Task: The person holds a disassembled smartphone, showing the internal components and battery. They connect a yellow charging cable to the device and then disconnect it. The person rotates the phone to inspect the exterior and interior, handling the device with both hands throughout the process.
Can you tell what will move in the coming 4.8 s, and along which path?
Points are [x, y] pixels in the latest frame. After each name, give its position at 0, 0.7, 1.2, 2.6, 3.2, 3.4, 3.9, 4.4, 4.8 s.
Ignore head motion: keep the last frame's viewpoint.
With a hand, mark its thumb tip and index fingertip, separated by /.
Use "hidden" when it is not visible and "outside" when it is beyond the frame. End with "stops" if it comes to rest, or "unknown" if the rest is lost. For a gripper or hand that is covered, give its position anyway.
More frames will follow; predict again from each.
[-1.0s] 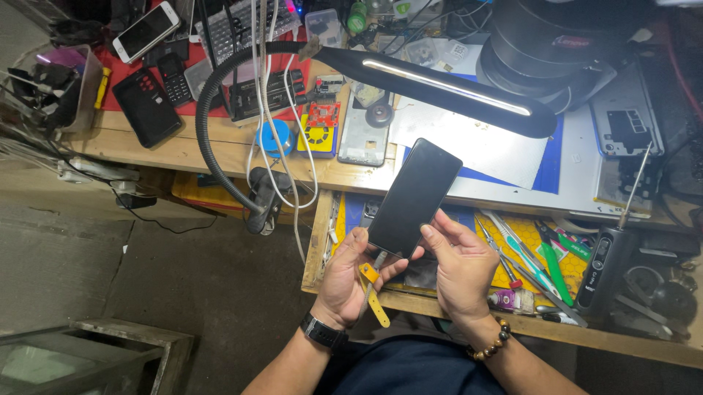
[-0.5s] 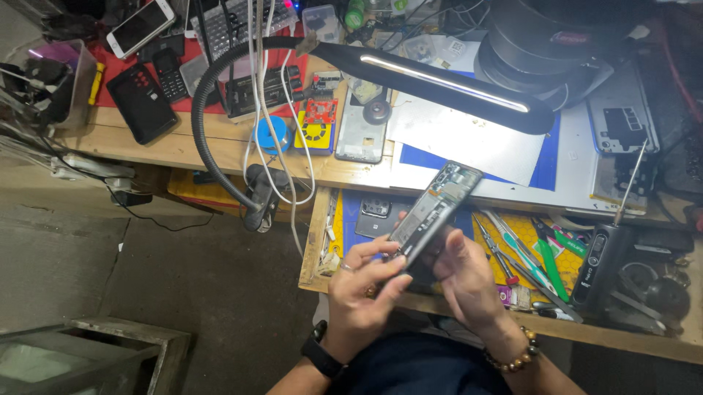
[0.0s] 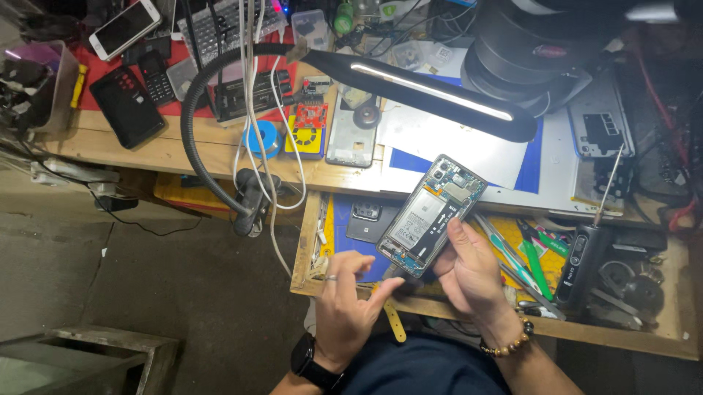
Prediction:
disassembled smartphone: [433, 215] [431, 215] [433, 207] [438, 214] [434, 191] [420, 190] [415, 197] stops
left hand: [399, 279]/[371, 258] [397, 271]/[388, 268] [369, 275]/[365, 269] [333, 256]/[327, 255] [420, 223]/[440, 166] [414, 226]/[421, 179] [413, 234]/[418, 189] stops
right hand: [456, 220]/[427, 214] [454, 218]/[426, 215] [457, 211]/[428, 205] [463, 227]/[452, 221] [459, 166]/[451, 156] [461, 173]/[460, 149] [439, 176]/[439, 163] [435, 176]/[439, 169] [438, 178]/[439, 173]

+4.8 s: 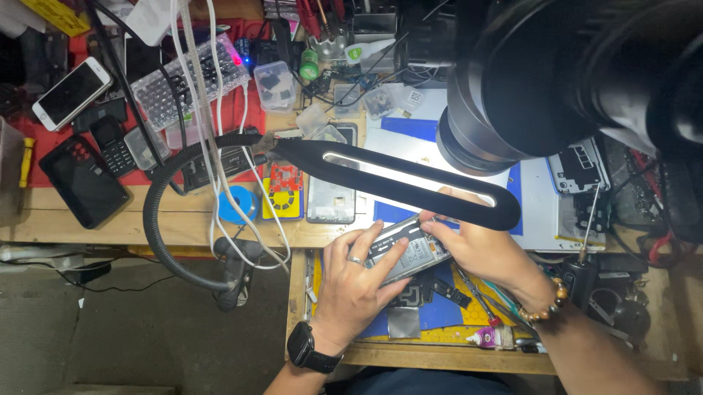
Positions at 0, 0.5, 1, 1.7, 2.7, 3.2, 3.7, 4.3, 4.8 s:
left hand: [403, 285]/[405, 240] [402, 283]/[404, 242] [404, 280]/[379, 227] [384, 261]/[366, 224] [403, 284]/[377, 226] [400, 284]/[397, 234] stops
right hand: [424, 225]/[424, 219] [430, 252]/[432, 222] [433, 246]/[435, 227] [373, 278]/[374, 267] [439, 241]/[435, 220] [429, 246]/[423, 231] [418, 257]/[411, 234] [414, 258]/[409, 233] [419, 259]/[414, 237]

